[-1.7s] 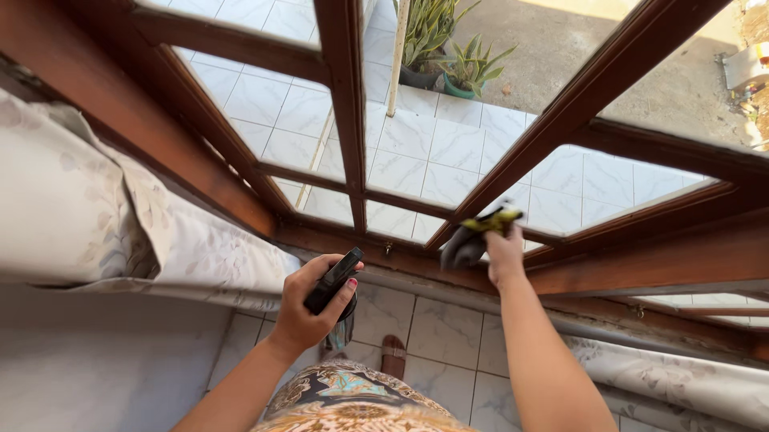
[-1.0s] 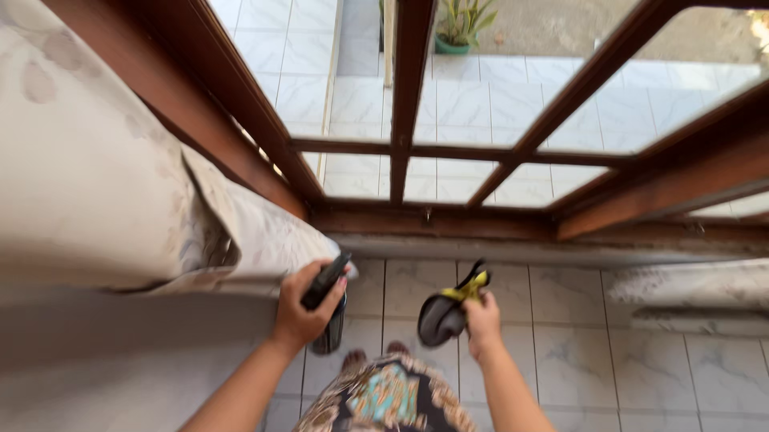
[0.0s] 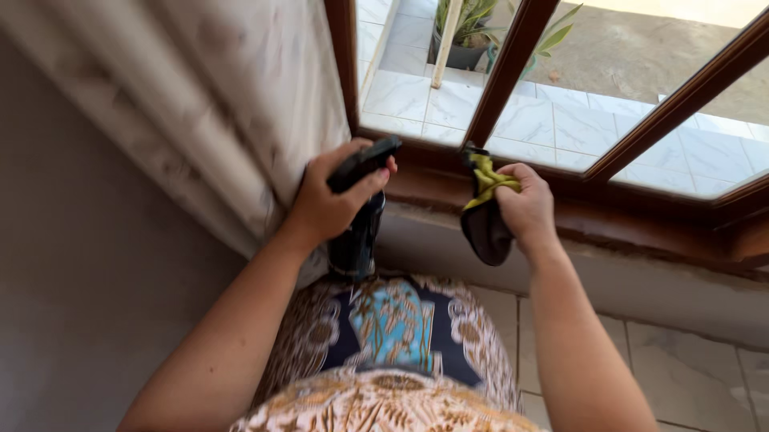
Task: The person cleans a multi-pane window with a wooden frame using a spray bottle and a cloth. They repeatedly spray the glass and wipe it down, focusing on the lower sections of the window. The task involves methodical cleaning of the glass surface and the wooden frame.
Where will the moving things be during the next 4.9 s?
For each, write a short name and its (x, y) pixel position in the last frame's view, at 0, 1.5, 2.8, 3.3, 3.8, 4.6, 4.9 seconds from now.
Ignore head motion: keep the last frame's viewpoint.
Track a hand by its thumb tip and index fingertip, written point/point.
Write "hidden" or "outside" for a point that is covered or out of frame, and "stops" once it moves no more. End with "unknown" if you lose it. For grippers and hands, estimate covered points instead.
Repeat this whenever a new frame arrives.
black spray bottle: (356, 218) (334, 248) (311, 241) stops
yellow and grey cloth: (487, 206) (397, 143) (426, 182) (409, 178) (411, 186) (451, 92) (422, 188)
left hand: (384, 175)/(389, 166) (347, 199)/(349, 196) (324, 198)/(326, 191) (327, 195)/(328, 187) (327, 198)/(330, 189) (321, 191)/(326, 182) (318, 189)/(323, 180)
right hand: (501, 185)/(498, 174) (380, 159)/(378, 153) (412, 182)/(407, 182) (398, 178)/(391, 176) (395, 191)/(388, 185) (449, 114)/(449, 95) (411, 194)/(404, 188)

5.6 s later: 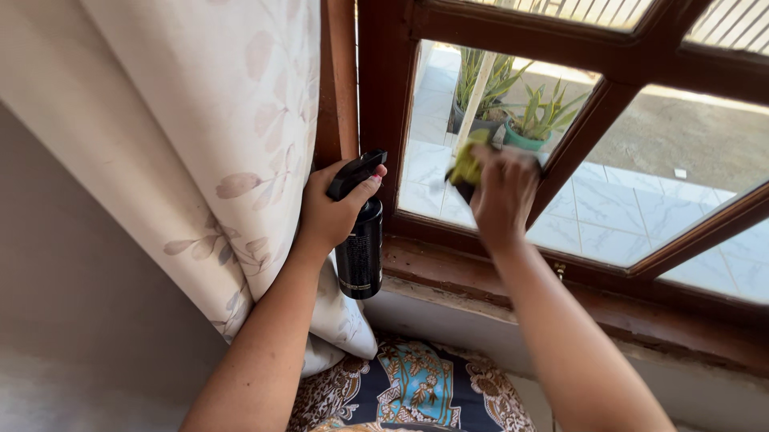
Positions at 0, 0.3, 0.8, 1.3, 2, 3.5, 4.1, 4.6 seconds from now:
black spray bottle: (359, 232) (362, 222) (367, 209) (364, 217) (380, 229) (351, 150) (364, 137) (366, 160)
yellow and grey cloth: (483, 164) (490, 133) (484, 104) (473, 81) (511, 123) (498, 70) (455, 114) (457, 148)
left hand: (377, 179)/(380, 172) (378, 172)/(384, 164) (380, 164)/(385, 153) (380, 172)/(385, 163) (395, 175)/(401, 165) (375, 95)/(382, 88) (377, 81)/(381, 76) (373, 110)/(377, 101)
right hand: (490, 167)/(486, 155) (492, 146)/(500, 128) (483, 118)/(481, 103) (470, 108)/(461, 78) (513, 119)/(500, 112) (476, 100)/(484, 51) (453, 133)/(451, 96) (445, 155)/(448, 136)

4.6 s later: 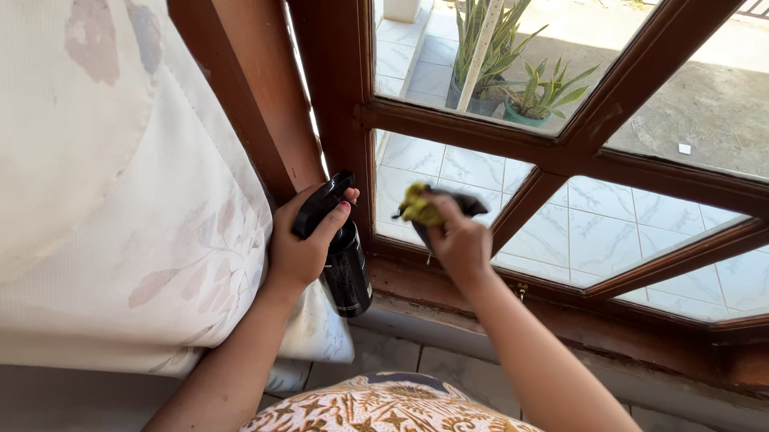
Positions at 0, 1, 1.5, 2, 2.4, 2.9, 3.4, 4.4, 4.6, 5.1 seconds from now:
yellow and grey cloth: (435, 209) (418, 208) (402, 206) (424, 210) (450, 187) (458, 193) (487, 201) (482, 209) (497, 198) (449, 183)
left hand: (346, 205)/(351, 192) (359, 212)/(362, 200) (354, 211)/(356, 196) (353, 216)/(357, 200) (355, 216)/(359, 201) (352, 211)/(353, 194) (353, 216)/(355, 198) (352, 218)/(357, 199) (352, 217)/(355, 199) (356, 221)/(360, 206)
right hand: (424, 214)/(426, 199) (406, 216)/(404, 213) (394, 213)/(388, 196) (421, 223)/(412, 210) (447, 195)/(453, 175) (458, 201)/(464, 185) (493, 206)/(500, 188) (487, 212)/(501, 192) (507, 221)/(533, 195) (442, 198)/(451, 163)

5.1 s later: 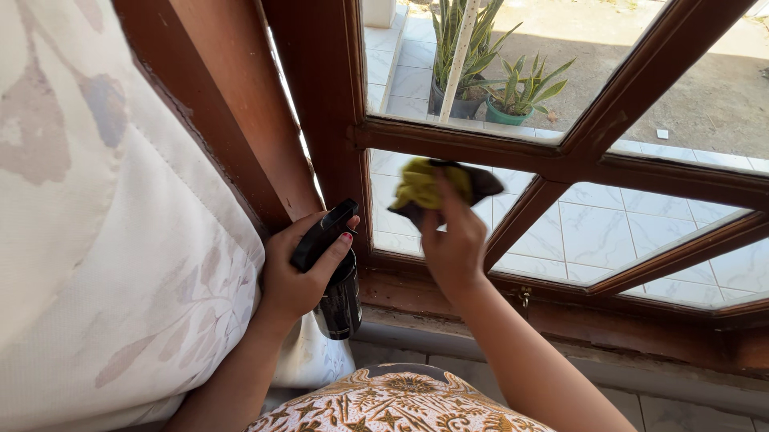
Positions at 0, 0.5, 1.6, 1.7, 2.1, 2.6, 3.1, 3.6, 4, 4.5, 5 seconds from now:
yellow and grey cloth: (439, 191) (386, 245) (418, 246) (427, 224) (437, 241) (451, 237) (460, 224) (463, 233) (469, 222) (451, 240) (437, 237)
right hand: (433, 206)/(439, 171) (387, 258)/(381, 235) (415, 257)/(418, 243) (430, 232)/(432, 222) (434, 246)/(442, 233) (449, 234)/(459, 223) (466, 221)/(486, 226) (468, 229)/(490, 227) (469, 221)/(490, 221) (453, 242)/(470, 239) (447, 239)/(461, 235)

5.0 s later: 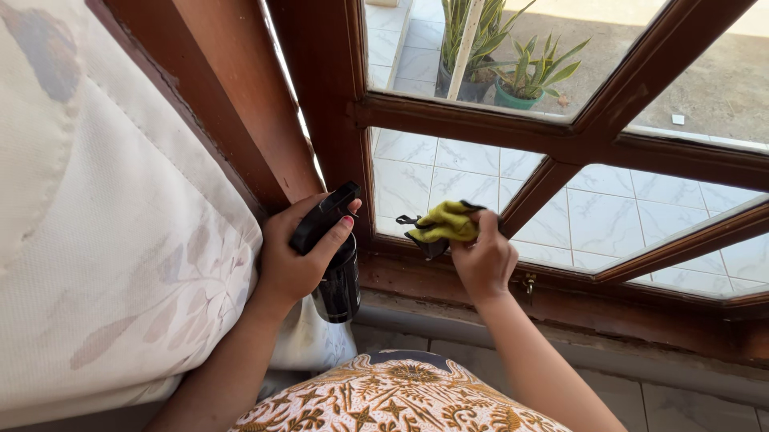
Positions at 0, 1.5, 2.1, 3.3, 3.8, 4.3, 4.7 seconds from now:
yellow and grey cloth: (445, 227) (399, 214) (392, 242) (414, 253) (414, 243) (422, 225) (432, 210)
right hand: (454, 230)/(469, 225) (403, 223)/(409, 210) (399, 242)/(393, 231) (433, 252)/(440, 242) (438, 236)/(413, 244) (434, 213)/(430, 211) (436, 200)/(435, 195)

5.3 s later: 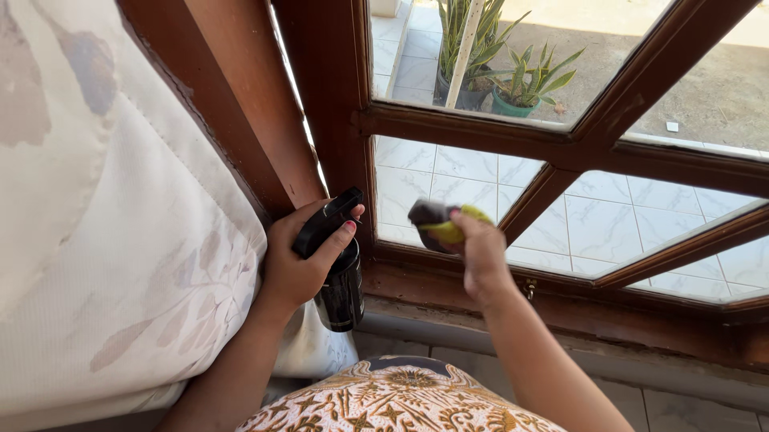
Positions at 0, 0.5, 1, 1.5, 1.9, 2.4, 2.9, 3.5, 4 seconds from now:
yellow and grey cloth: (446, 224) (425, 220) (414, 185) (408, 161) (409, 236) (407, 217) (445, 170) (497, 184) (480, 207)
left hand: (352, 226)/(356, 214) (352, 228)/(357, 209) (358, 227)/(363, 214) (358, 227)/(364, 215) (358, 223)/(363, 207) (357, 221)/(361, 205) (352, 221)/(356, 200) (340, 224)/(343, 202) (351, 222)/(354, 207)
right hand: (456, 208)/(448, 215) (423, 216)/(419, 218) (399, 189)/(396, 196) (405, 161)/(401, 168) (392, 237)/(392, 239) (394, 207)/(388, 216) (455, 164)/(454, 154) (504, 174)/(492, 164) (490, 199)/(481, 198)

